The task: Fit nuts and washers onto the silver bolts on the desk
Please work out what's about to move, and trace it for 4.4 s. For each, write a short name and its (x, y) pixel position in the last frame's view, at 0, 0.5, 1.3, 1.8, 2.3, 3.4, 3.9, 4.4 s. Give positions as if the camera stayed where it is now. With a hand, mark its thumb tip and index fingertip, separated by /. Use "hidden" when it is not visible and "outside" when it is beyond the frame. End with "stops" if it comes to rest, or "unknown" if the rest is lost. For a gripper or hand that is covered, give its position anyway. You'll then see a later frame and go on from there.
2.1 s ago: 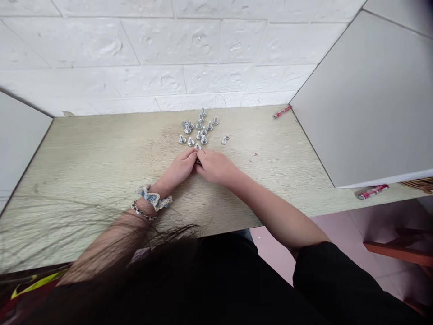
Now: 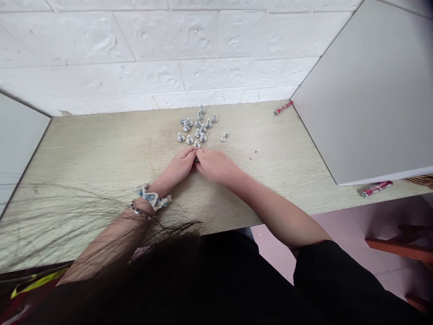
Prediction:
silver bolt with washer and nut: (197, 160) (196, 160) (196, 160) (197, 160) (194, 147) (195, 156) (196, 158) (196, 160)
left hand: (196, 153)/(204, 154) (196, 153)/(205, 154) (196, 154)/(205, 154) (197, 153)/(204, 154) (192, 141)/(199, 144) (197, 152)/(201, 156) stops
right hand: (197, 160)/(198, 157) (195, 161)/(198, 157) (194, 161)/(197, 158) (194, 161)/(198, 158) (195, 147)/(195, 149) (193, 160)/(194, 156) (194, 161)/(195, 157) (196, 162)/(196, 158)

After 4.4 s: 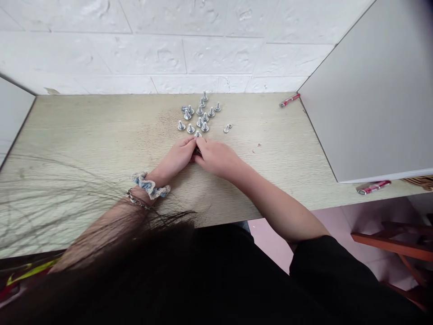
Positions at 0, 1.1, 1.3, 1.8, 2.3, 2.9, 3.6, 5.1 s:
silver bolt with washer and nut: (197, 151) (197, 149) (197, 149) (196, 145) (196, 140) (196, 146) (197, 147) (199, 137)
left hand: (199, 142)/(204, 148) (197, 142)/(202, 148) (196, 141)/(203, 147) (198, 140)/(203, 146) (196, 136)/(201, 142) (198, 142)/(203, 148) (200, 140)/(203, 148) (196, 129)/(201, 138)
right hand: (197, 153)/(196, 148) (195, 152)/(195, 148) (195, 152)/(195, 148) (195, 148)/(196, 148) (196, 135)/(199, 142) (195, 138)/(199, 148) (196, 139)/(198, 147) (197, 139)/(198, 136)

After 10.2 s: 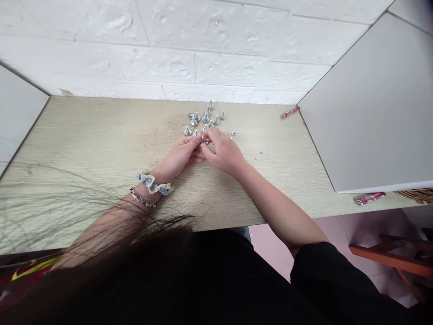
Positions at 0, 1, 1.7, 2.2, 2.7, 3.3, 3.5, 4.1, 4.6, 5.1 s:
left hand: (206, 135)/(208, 145) (206, 136)/(208, 147) (205, 136)/(209, 146) (207, 138)/(209, 148) (207, 139)/(209, 149) (207, 139)/(209, 149) (207, 140)/(209, 149) (209, 146)/(210, 153) (205, 138)/(206, 148) (202, 133)/(209, 149)
right hand: (203, 144)/(201, 143) (204, 145)/(202, 145) (206, 147)/(202, 142) (204, 144)/(204, 145) (207, 147)/(202, 141) (205, 148)/(203, 143) (203, 149)/(203, 145) (203, 153)/(203, 147) (204, 149)/(200, 144) (204, 149)/(202, 144)

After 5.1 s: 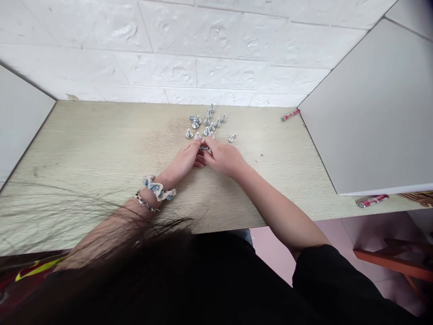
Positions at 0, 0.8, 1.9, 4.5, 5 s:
silver bolt with washer and nut: (204, 149) (207, 151) (206, 147) (199, 156) (199, 156)
left hand: (203, 135)/(210, 151) (208, 145)/(211, 154) (205, 142)/(209, 147) (205, 148)/(207, 157) (207, 150)/(208, 156)

